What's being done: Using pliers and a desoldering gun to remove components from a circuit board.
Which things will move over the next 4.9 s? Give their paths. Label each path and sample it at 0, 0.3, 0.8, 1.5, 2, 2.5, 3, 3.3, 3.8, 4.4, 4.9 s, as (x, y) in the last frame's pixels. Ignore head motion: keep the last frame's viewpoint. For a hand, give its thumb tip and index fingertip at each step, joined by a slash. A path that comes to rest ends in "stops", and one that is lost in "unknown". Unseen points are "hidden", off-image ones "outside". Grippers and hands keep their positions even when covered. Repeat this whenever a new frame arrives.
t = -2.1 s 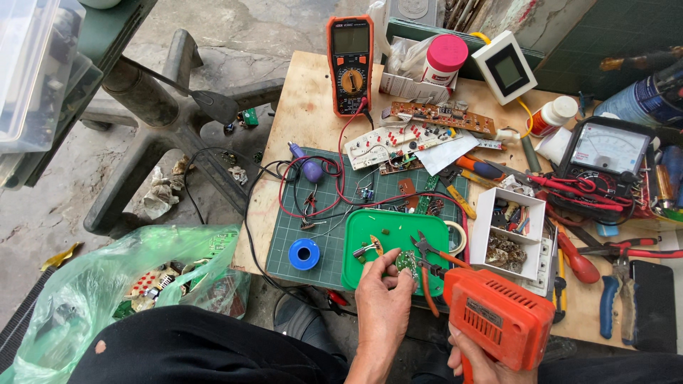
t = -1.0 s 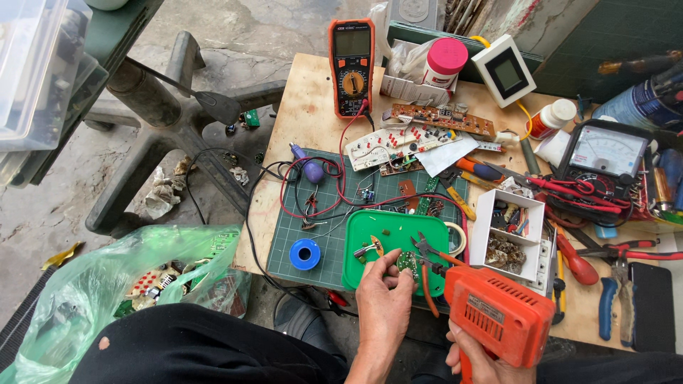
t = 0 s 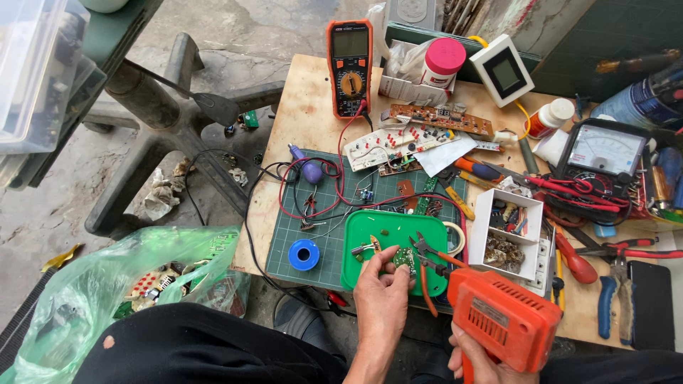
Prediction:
orange soldering gun: (501, 317) (495, 312) (494, 311) (493, 312) (515, 320) (521, 317) (511, 319) (516, 321) (502, 328) stops
small green circuit board: (403, 261) (402, 262) (405, 261) (405, 263) (405, 260) (407, 258) (409, 247) stops
left hand: (403, 267)/(400, 249) (403, 268)/(400, 249) (403, 268)/(401, 249) (404, 267)/(399, 256) (402, 263)/(400, 249) (419, 273)/(395, 241) (405, 256)/(402, 232) (397, 246)/(401, 231) (396, 245)/(397, 233) (401, 242)/(403, 232) (402, 242)/(406, 231)
right hand: (456, 324)/(453, 338) (452, 323)/(450, 330) (450, 320)/(448, 326) (449, 322)/(448, 341) (465, 319)/(462, 332) (475, 320)/(466, 330) (468, 328)/(465, 327) (470, 329)/(468, 335) (461, 336)/(478, 311) (460, 333)/(469, 323) (458, 336)/(472, 317)

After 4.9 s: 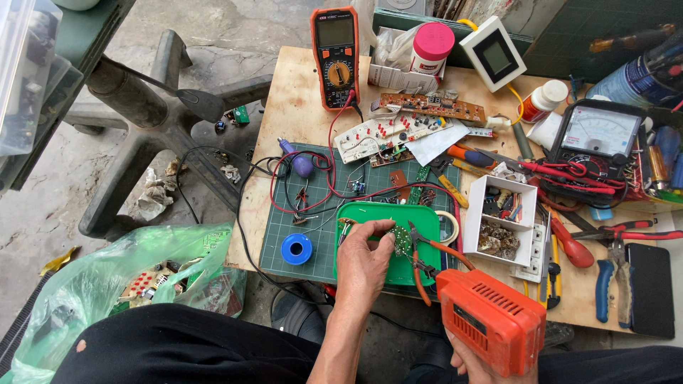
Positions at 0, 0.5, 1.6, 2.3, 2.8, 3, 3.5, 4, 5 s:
orange soldering gun: (490, 319) (484, 323) (486, 320) (491, 318) (496, 321) (495, 322) (493, 320) (488, 320) outside
small green circuit board: (401, 240) (403, 241) (407, 240) (408, 240) (409, 240) (409, 240) (409, 241) (410, 239) (403, 208)
left hand: (390, 235)/(395, 224) (391, 237)/(397, 229) (400, 235)/(398, 229) (400, 233)/(399, 232) (401, 234)/(401, 234) (400, 235)/(400, 236) (400, 235)/(400, 236) (400, 234)/(401, 236) (393, 209)/(381, 201)
right hand: (449, 328)/(464, 308) (467, 314)/(460, 289) (449, 337)/(463, 321) (451, 337)/(455, 310) (452, 323)/(465, 310) (452, 326)/(464, 316) (451, 324)/(461, 314) (446, 322)/(470, 312) outside

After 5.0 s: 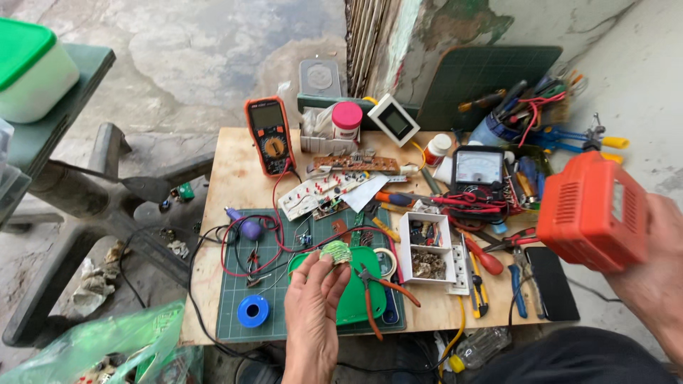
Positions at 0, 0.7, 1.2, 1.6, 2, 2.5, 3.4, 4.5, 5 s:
orange soldering gun: (592, 213) (428, 247) stops
small green circuit board: (336, 253) (342, 187) (342, 247) (353, 244) (335, 252) (319, 267) (316, 266) (323, 273) (324, 269)
left hand: (327, 256)/(318, 251) (333, 198)/(330, 180) (334, 258)/(327, 242) (356, 259)/(342, 249) (330, 261)/(328, 256) (306, 276)/(309, 269) (321, 280)/(304, 261) (330, 289)/(309, 256) (317, 278)/(313, 265)
right hand: (583, 240)/(609, 218) (421, 267)/(445, 263) (492, 226)/(496, 209) (358, 280)/(360, 220) (340, 278)/(338, 235) (321, 291)/(319, 249) (329, 293)/(321, 251) (345, 278)/(326, 258) (341, 282)/(324, 260)

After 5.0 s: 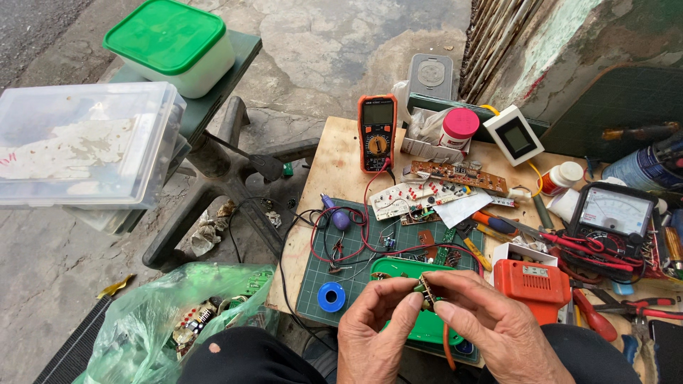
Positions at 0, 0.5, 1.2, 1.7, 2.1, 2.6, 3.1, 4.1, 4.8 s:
orange soldering gun: (531, 285) (531, 285) (531, 285) (531, 285) (531, 285) (535, 287) (624, 375) (518, 360) (514, 364)
small green circuit board: (426, 291) (433, 294) (456, 315) (455, 327) (441, 313) (441, 305) stops
left hand: (418, 299)/(416, 284) (421, 301)/(419, 285) (434, 314)/(434, 308) (438, 327)/(442, 309) (433, 318)/(434, 307) (430, 311)/(434, 302) (426, 310)/(428, 303) (426, 304)/(428, 297) (426, 304)/(427, 296)
right hand: (442, 310)/(425, 280) (443, 319)/(441, 270) (457, 342)/(460, 285) (455, 343)/(449, 299) (544, 331)/(561, 319) (522, 324)/(559, 314) (543, 372)/(531, 376) (475, 379)/outside (472, 383)/(474, 370)

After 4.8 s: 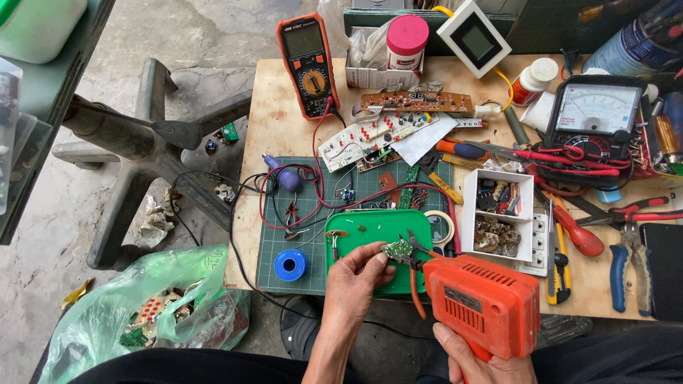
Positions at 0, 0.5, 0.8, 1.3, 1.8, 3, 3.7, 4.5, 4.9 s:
orange soldering gun: (481, 304) (478, 305) (487, 308) (483, 307) (489, 306) (527, 312) (486, 315) (492, 315) (483, 315)
small green circuit board: (398, 250) (398, 249) (398, 251) (399, 250) (400, 251) (379, 253) (371, 268) stops
left hand: (383, 255)/(387, 246) (383, 256)/(387, 245) (383, 256)/(387, 246) (383, 256)/(387, 246) (384, 257)/(389, 248) (372, 254)/(362, 243) (369, 271)/(362, 264) stops
right hand: (440, 330)/(443, 315) (437, 334)/(448, 299) (440, 334)/(460, 277) (439, 335)/(456, 277) (442, 330)/(450, 330) (466, 328)/(458, 333) (436, 333)/(435, 329) (439, 332)/(437, 335) (433, 335)/(435, 333)

